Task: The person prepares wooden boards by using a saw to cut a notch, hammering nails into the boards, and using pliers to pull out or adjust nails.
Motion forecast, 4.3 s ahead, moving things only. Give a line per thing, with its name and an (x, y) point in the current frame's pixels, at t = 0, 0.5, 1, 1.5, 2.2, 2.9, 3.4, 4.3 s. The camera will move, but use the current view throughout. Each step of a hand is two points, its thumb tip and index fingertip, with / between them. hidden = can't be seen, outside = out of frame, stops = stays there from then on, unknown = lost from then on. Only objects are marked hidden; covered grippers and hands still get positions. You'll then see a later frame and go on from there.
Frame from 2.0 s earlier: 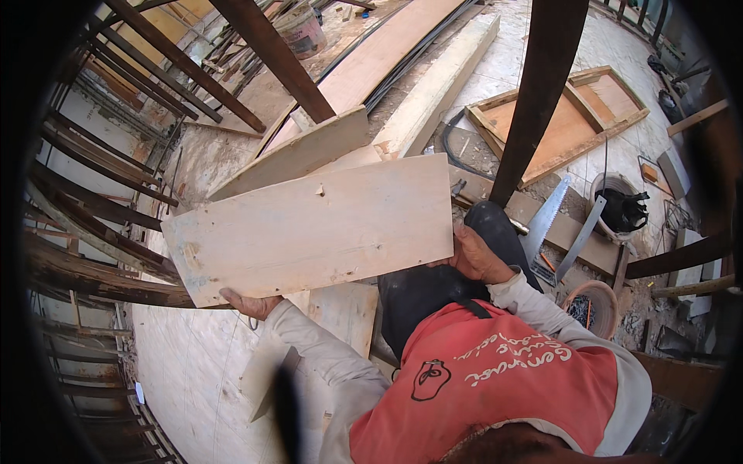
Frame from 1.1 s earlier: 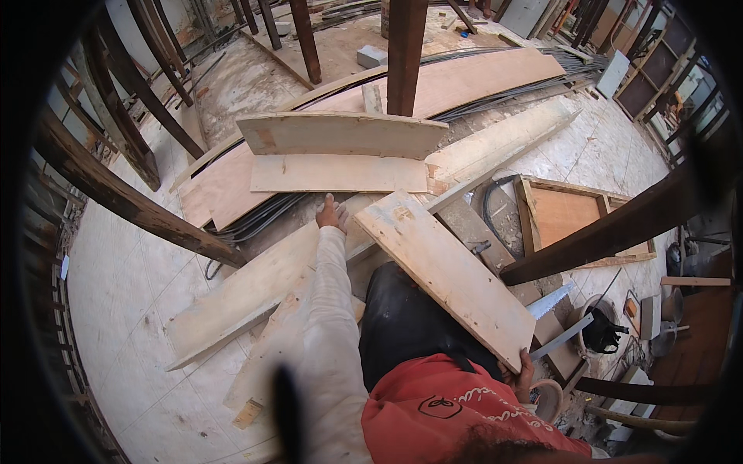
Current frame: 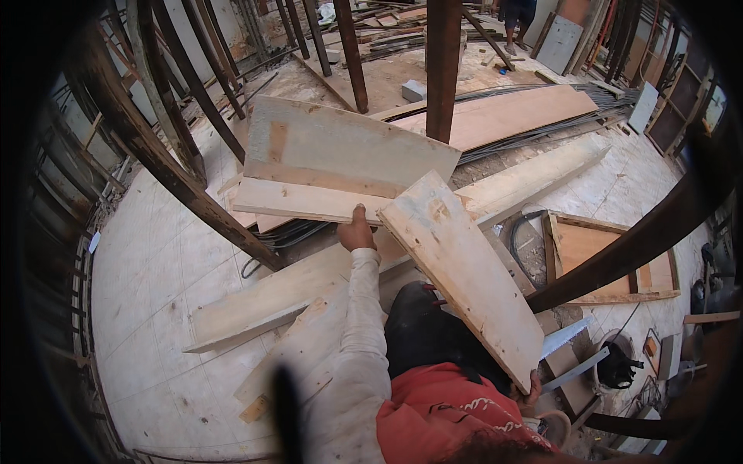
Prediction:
flat plywood board: (467, 274) (423, 247) (426, 267) (426, 268) (422, 265) (471, 244) (462, 271) (443, 289)
L-shaped joined boards: (339, 166) (353, 283) (376, 282) (375, 282) (389, 277) (423, 221) (426, 210) (448, 220)
left hand: (361, 205)/(358, 210) (344, 257)/(344, 272) (356, 261)/(363, 276) (360, 283)/(371, 280) (374, 255)/(344, 247) (383, 239)/(345, 182) (402, 237)/(388, 176) (414, 237)/(426, 187)
right hand: (534, 370)/(528, 360) (531, 341)/(520, 325) (484, 329)/(480, 317) (493, 320)/(478, 314) (493, 327)/(493, 314) (526, 340)/(513, 336) (507, 335)/(502, 325) (481, 260)/(483, 264)

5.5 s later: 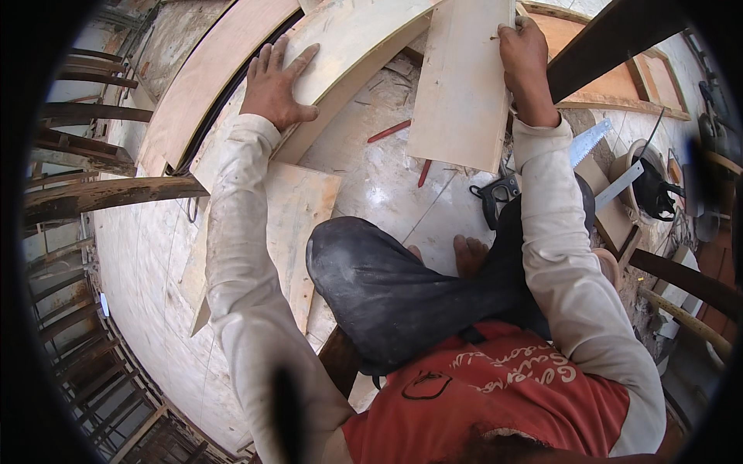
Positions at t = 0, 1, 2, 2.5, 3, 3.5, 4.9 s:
flat plywood board: (462, 79) (493, 98) (474, 76) (483, 54) stops
L-shaped joined boards: (325, 64) (326, 122) (343, 108) (332, 78) (304, 40) (394, 91) (354, 85)
red-handled pincers: (409, 145) (409, 145) (409, 145) (412, 131) (412, 117) (421, 119) (346, 16)
left hand: (309, 109)/(319, 49) (321, 295)/(318, 285) (341, 164)/(344, 131) (302, 153)/(293, 84) (244, 118)/(232, 31) (328, 174)/(322, 99) (348, 186)/(340, 120)
right hand: (502, 26)/(512, 19) (538, 14)/(534, 2) (513, 33)/(520, 23) (416, 149)/(412, 143) (423, 136)/(429, 123) (442, 123)/(448, 126) (385, 1)/outside

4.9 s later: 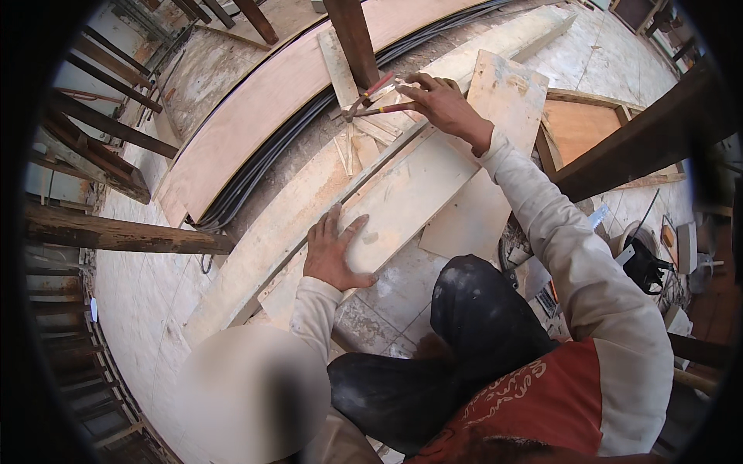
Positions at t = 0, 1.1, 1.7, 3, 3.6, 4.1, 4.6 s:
flat plywood board: (497, 145) (442, 219) (414, 255) (435, 295) (445, 281) (421, 263) (408, 247)
L-shaped joined boards: (389, 209) (395, 215) (392, 218) (383, 225) (400, 215) (401, 213) (404, 206)
left hand: (367, 279)/(365, 218) (351, 261)/(349, 201) (354, 259)/(352, 200) (357, 257)/(354, 200) (355, 265)/(351, 202) stops
right hand: (416, 101)/(403, 83) (496, 186)/(482, 184) (429, 255)/(421, 235) (450, 283)/(440, 259) (442, 291)/(437, 270) (464, 293)/(436, 276) (424, 250)/(409, 248)

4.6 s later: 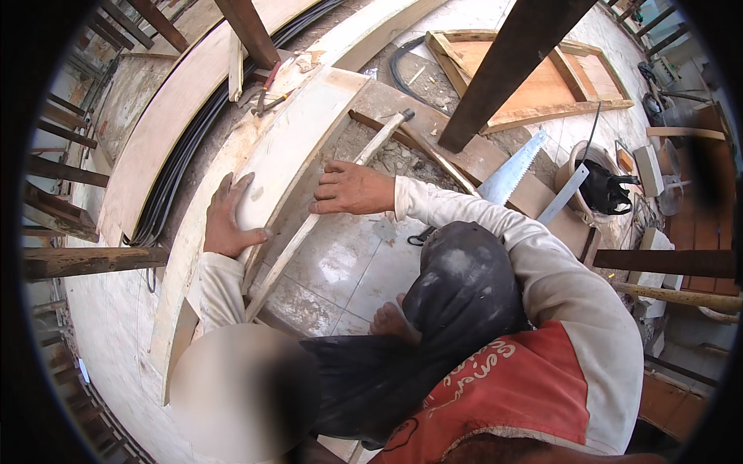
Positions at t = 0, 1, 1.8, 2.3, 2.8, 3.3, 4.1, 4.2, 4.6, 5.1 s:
flat plywood board: (319, 211) (318, 204) (335, 192) (318, 200) (323, 212) (341, 209) (317, 244) (320, 247) (317, 257) (317, 248)
L-shaped joined boards: (282, 157) (286, 170) (294, 167) (285, 172) (289, 184) (302, 195) (276, 226) (278, 227) (278, 234) (273, 225)
left hand: (263, 240)/(249, 177) (271, 243)/(255, 178) (274, 251)/(261, 186) (271, 252)/(257, 185) (273, 262)/(263, 192) (295, 265)/(274, 207) (227, 345)/(224, 324) stops
right hand: (335, 209)/(317, 210) (333, 208)/(307, 195) (381, 153)/(383, 132) (378, 95)/(361, 102) (403, 103)/(381, 104) (394, 95)/(377, 100) (392, 90)/(373, 97) (392, 90)/(372, 97) (387, 94)/(371, 100) (374, 83)/(380, 83)

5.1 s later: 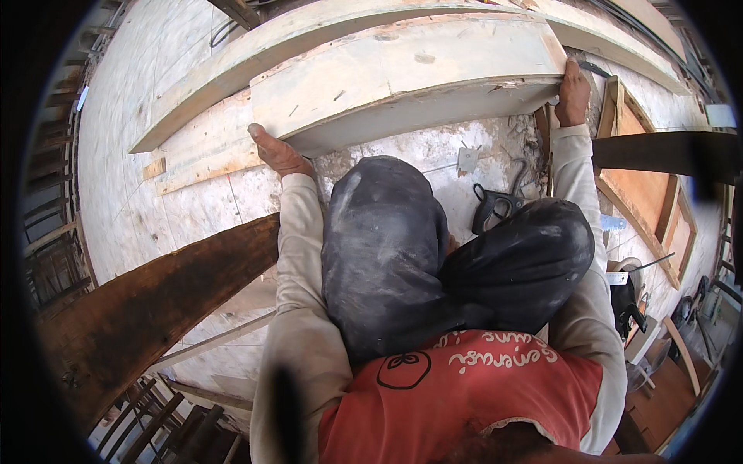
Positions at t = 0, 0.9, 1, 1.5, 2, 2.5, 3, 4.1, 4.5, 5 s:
flat plywood board: (418, 117) (441, 115) (431, 115) (482, 104) (511, 117) stops
L-shaped joined boards: (401, 67) (422, 76) (412, 77) (466, 62) stops
hammer: (551, 127) (551, 127) (551, 127) (551, 127) (551, 127) (551, 127) (551, 127) (551, 127) (552, 128) (531, 136)
small bunch of nails: hidden hidden hidden hidden hidden hidden hidden (569, 267) (518, 119) (556, 101)
left hand: (250, 129)/(265, 115) (260, 133)/(273, 128) (252, 138)/(264, 136) (429, 53)/(421, 24) (515, 102)/(538, 64) (507, 90)/(535, 60) (498, 74)/(522, 45) (558, 245)/(583, 244) (530, 136)/(530, 134) (553, 100)/(550, 98)
right hand: (560, 63)/(560, 68) (573, 77)/(562, 74) (568, 74)/(556, 70) (566, 83)/(552, 84) (583, 150)/(567, 140) (537, 325)/(534, 319) (500, 325)/(501, 324) (565, 283)/(571, 276) (555, 156)/(558, 151) (529, 174)/(542, 161)

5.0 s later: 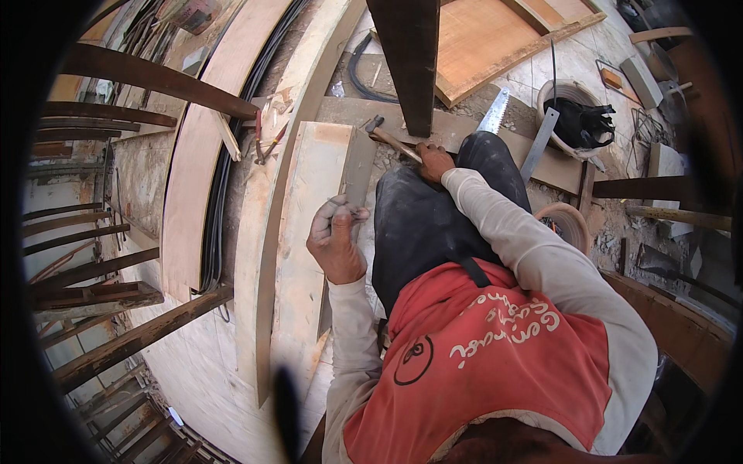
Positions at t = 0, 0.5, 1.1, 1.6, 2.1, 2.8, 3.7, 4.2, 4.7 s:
hand saw: (493, 114) (493, 114) (493, 114) (493, 114) (473, 158) (483, 148) (469, 108) stops
small bunch of nails: (344, 197) (381, 214) (302, 204) (309, 206) (303, 214) (301, 209) (301, 206) (310, 207) (316, 202)
left hand: (340, 207)/(342, 195) (379, 214)/(380, 207) (306, 197)/(308, 193) (312, 202)/(314, 200) (305, 206)/(307, 206) (301, 203)/(304, 203) (304, 199)/(306, 201) (314, 203)/(316, 200) (319, 198)/(319, 191)
right hand: (425, 164)/(420, 146) (418, 155)/(416, 144) (529, 200)/(524, 193) (489, 151)/(484, 141) (436, 215)/(431, 208) (475, 225)/(473, 212) (474, 250)/(482, 247) (508, 272)/(510, 263) (524, 206)/(522, 192)

